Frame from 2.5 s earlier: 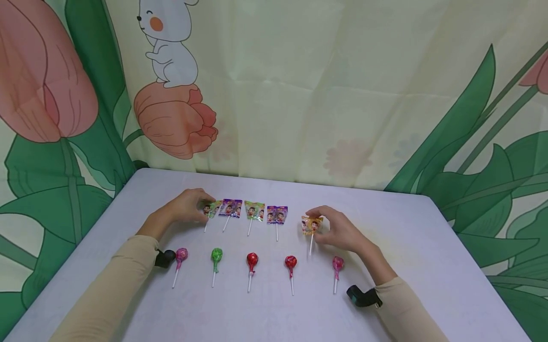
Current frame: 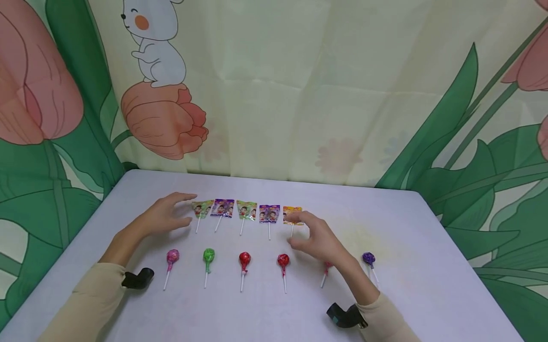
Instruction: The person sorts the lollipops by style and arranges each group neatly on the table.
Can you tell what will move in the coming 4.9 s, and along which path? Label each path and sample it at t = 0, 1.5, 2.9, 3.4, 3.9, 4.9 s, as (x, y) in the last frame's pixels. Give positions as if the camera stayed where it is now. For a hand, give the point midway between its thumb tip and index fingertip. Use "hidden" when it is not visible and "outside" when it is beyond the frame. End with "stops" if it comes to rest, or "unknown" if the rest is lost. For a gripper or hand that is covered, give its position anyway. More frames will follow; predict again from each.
pink round lollipop: (172, 257) (172, 257) (172, 257) (178, 251) (191, 241) (192, 241)
green round lollipop: (209, 257) (209, 257) (209, 255) (208, 256) (209, 256) (210, 243)
left hand: (196, 209) (172, 245) (179, 259) (184, 255) (197, 244) (198, 244)
right hand: (290, 231) (234, 256) (206, 257) (206, 258) (207, 258) (207, 244)

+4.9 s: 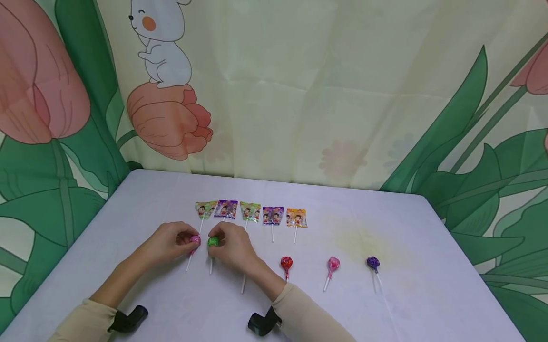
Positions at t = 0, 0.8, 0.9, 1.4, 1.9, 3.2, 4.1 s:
right hand: (210, 245) (212, 242) (212, 242) (220, 243) (238, 251) (247, 262) (240, 253)

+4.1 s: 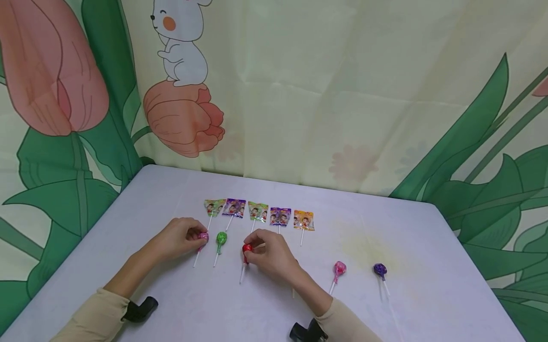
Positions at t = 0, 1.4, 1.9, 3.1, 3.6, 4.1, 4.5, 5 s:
red round lollipop: (247, 250) (240, 239) stops
right hand: (246, 251) (239, 240) (242, 240) (286, 251) (292, 257) (291, 265) (290, 265) (286, 260)

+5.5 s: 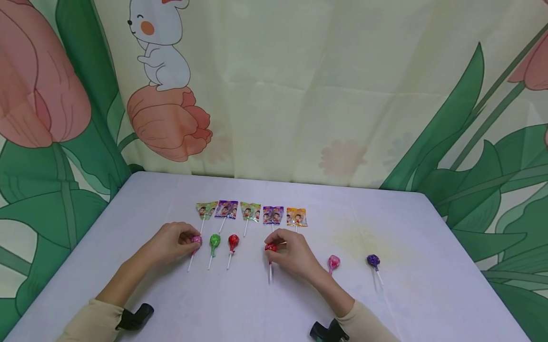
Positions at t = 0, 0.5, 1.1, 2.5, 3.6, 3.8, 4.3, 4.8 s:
red round lollipop: (271, 249) (258, 244) (252, 243) stops
right hand: (268, 250) (256, 245) (250, 244) (273, 251) (306, 254) (313, 256) (326, 255) (333, 259)

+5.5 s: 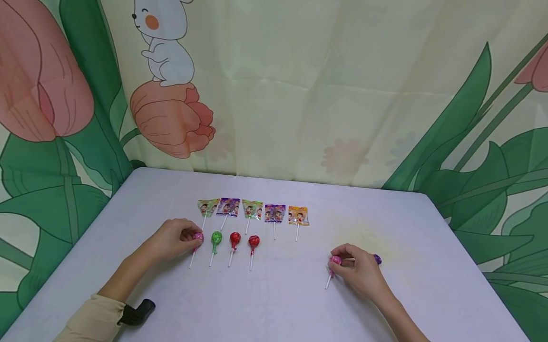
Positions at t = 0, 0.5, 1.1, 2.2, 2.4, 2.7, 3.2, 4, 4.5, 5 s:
pink round lollipop: (336, 260) (332, 260) (317, 254) (291, 246) (286, 245) (278, 244) (273, 242) stops
right hand: (334, 262) (330, 260) (316, 254) (289, 247) (284, 246) (276, 244) (271, 243) (272, 244) (283, 249) (300, 252)

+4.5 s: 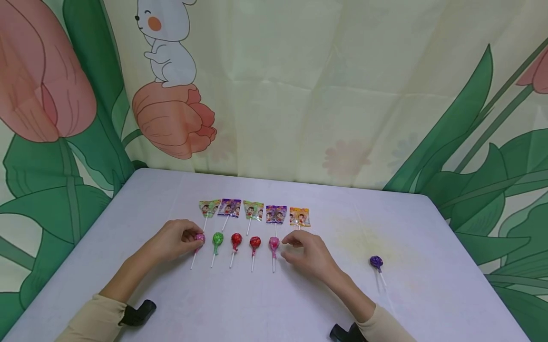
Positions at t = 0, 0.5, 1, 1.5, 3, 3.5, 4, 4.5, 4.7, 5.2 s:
right hand: (285, 250) (301, 253) (312, 253) (321, 253) (357, 250) (373, 252) (377, 259) (375, 261) (375, 261) (370, 258)

